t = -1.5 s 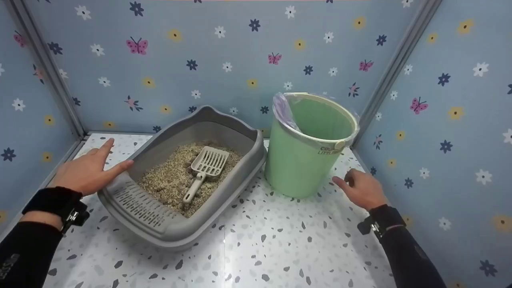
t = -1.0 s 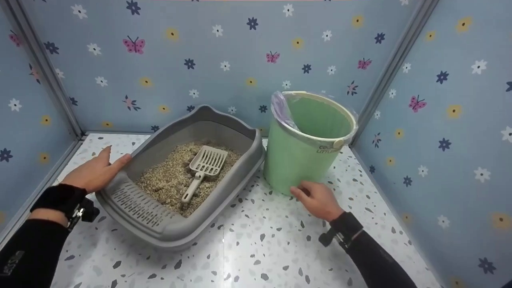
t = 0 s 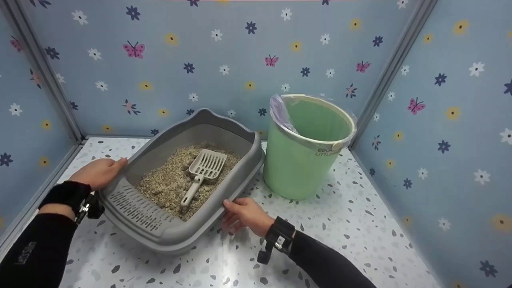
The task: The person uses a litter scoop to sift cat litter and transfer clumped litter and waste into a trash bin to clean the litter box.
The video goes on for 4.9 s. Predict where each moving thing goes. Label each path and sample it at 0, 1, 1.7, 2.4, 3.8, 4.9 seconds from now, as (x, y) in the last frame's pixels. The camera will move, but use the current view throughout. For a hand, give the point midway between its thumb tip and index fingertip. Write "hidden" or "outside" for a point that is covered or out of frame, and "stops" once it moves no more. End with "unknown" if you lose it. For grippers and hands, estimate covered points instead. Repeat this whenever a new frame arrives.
gray litter box: (183, 181) (192, 183) (207, 187) (213, 190) stops
beige slotted litter scoop: (204, 171) (204, 171) (204, 171) (204, 171) (215, 170) (218, 162)
left hand: (115, 161) (122, 186) (143, 205) (149, 213) (159, 185) (159, 185)
right hand: (217, 204) (237, 195) (257, 190) (262, 188) (223, 195) (236, 171)

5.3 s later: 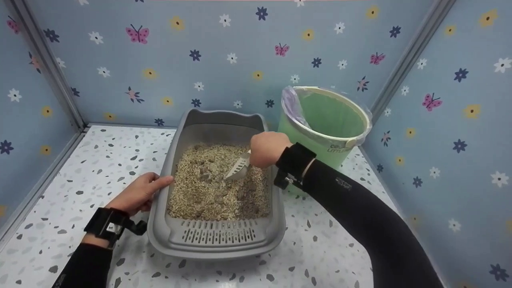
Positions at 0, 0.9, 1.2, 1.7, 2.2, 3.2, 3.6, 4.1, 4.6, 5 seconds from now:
beige slotted litter scoop: (240, 166) (264, 184) (262, 185) (260, 185) (259, 185) (255, 188) (230, 196) (202, 200) stops
right hand: (254, 153) (254, 154) (260, 158) (266, 163) (270, 166) (264, 172) (242, 189) (218, 198) stops

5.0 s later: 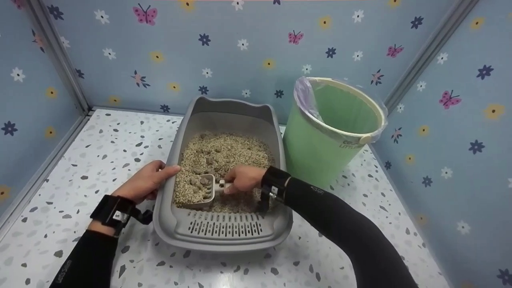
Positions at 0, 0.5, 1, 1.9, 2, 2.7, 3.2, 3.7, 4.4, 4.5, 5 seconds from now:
beige slotted litter scoop: (205, 189) (203, 192) (202, 184) (213, 155) (217, 149) (229, 140) (235, 145) (244, 153) (253, 160) (254, 160) (258, 163)
scoopful of litter clumps: (194, 190) (192, 191) (191, 183) (205, 150) (210, 144) (221, 135) (227, 141) (236, 148) (246, 156) (247, 156) (251, 160)
right hand: (221, 190) (222, 194) (220, 189) (227, 169) (231, 165) (244, 158) (255, 162) (264, 167) (269, 171) (269, 171) (274, 172)

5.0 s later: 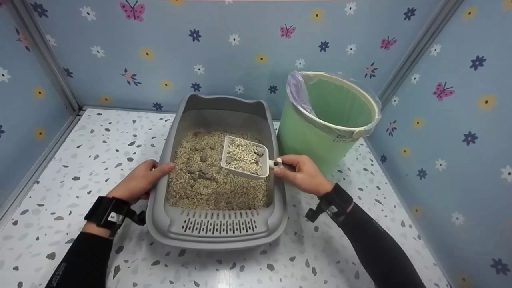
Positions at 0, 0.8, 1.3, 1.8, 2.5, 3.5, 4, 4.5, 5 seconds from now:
beige slotted litter scoop: (252, 159) (263, 162) (263, 162) (250, 168) (256, 166) (262, 164) (255, 170) (249, 169) (264, 165)
scoopful of litter clumps: (244, 157) (255, 159) (255, 161) (241, 167) (248, 166) (256, 165) (249, 171) (244, 171) (260, 169)

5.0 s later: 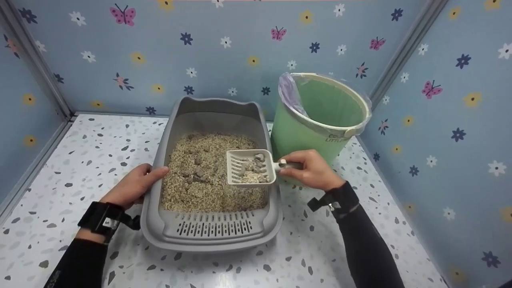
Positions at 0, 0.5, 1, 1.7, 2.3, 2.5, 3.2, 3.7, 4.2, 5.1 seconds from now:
beige slotted litter scoop: (258, 166) (250, 172) (244, 175) (240, 177) (260, 174) (244, 177) (253, 170) (253, 154) (285, 107) (326, 92)
scoopful of litter clumps: (254, 170) (248, 175) (240, 178) (236, 178) (254, 175) (239, 178) (250, 171) (252, 155) (284, 107) (323, 93)
right hand: (270, 168) (266, 172) (263, 172) (260, 172) (270, 173) (263, 174) (268, 171) (272, 158) (303, 118) (336, 102)

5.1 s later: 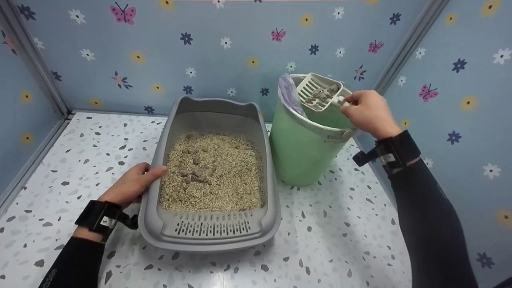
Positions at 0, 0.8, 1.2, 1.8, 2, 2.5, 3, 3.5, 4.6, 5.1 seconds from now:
beige slotted litter scoop: (325, 94) (315, 93) (317, 88) (274, 117) (258, 140) (253, 171) (253, 177) (248, 176) (230, 175) (219, 176)
right hand: (335, 105) (335, 102) (338, 100) (293, 120) (273, 139) (264, 150) (257, 150) (252, 150) (238, 161) (229, 169)

